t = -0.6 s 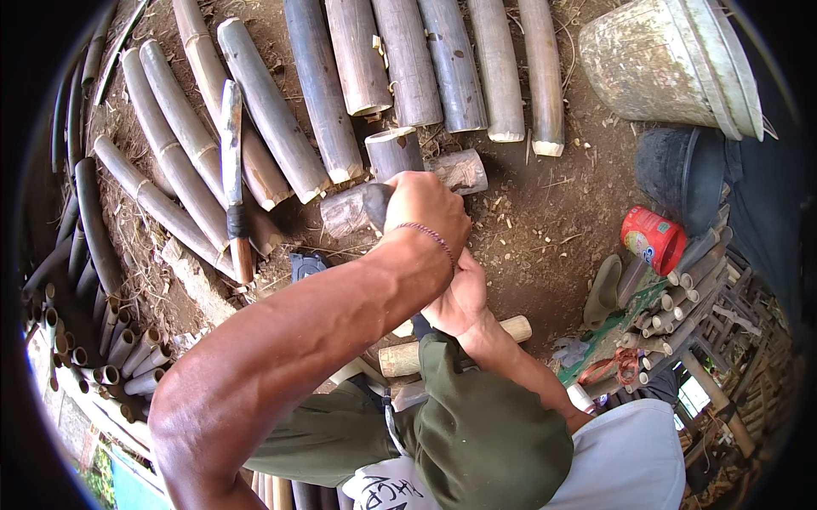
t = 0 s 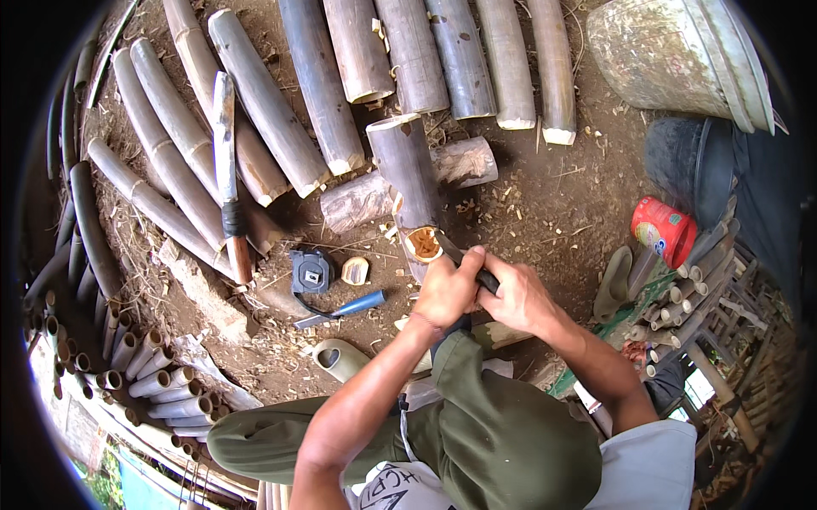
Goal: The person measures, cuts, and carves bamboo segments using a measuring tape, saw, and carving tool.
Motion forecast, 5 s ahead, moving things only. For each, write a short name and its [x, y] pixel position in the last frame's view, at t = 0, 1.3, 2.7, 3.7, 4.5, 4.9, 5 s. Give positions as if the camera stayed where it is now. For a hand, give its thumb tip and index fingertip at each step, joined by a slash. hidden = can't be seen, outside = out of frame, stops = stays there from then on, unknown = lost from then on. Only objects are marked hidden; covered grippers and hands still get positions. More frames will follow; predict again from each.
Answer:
carving knife with dark handle: [470, 266] [471, 270] [437, 306] [460, 269] [465, 278] [387, 291] [382, 282]
left hand: [472, 249]/[470, 284] [461, 258]/[485, 250] [437, 277]/[454, 272] [462, 254]/[463, 259] [476, 324]/[466, 283] [378, 329]/[364, 307] [357, 320]/[347, 296]
right hand: [478, 289]/[476, 266] [500, 274]/[499, 263] [463, 325]/[458, 294] [469, 285]/[470, 262] [460, 271]/[469, 266] [388, 272]/[381, 293] [387, 260]/[369, 281]

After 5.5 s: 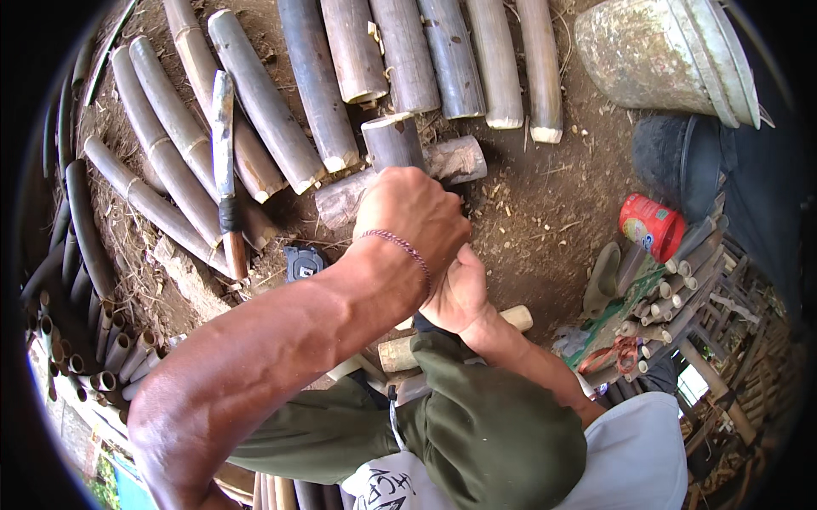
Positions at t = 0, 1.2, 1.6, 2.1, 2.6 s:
carving knife with dark handle: hidden [398, 295] [424, 288] [439, 291] [385, 268]
left hand: [412, 246]/[401, 250] [344, 322]/[351, 304] [372, 314]/[376, 300] [449, 332]/[429, 301] [354, 293]/[344, 278]
right hand: [442, 233]/[419, 237] [405, 288]/[388, 286] [429, 286]/[415, 285] [431, 275]/[433, 280] [387, 256]/[375, 256]

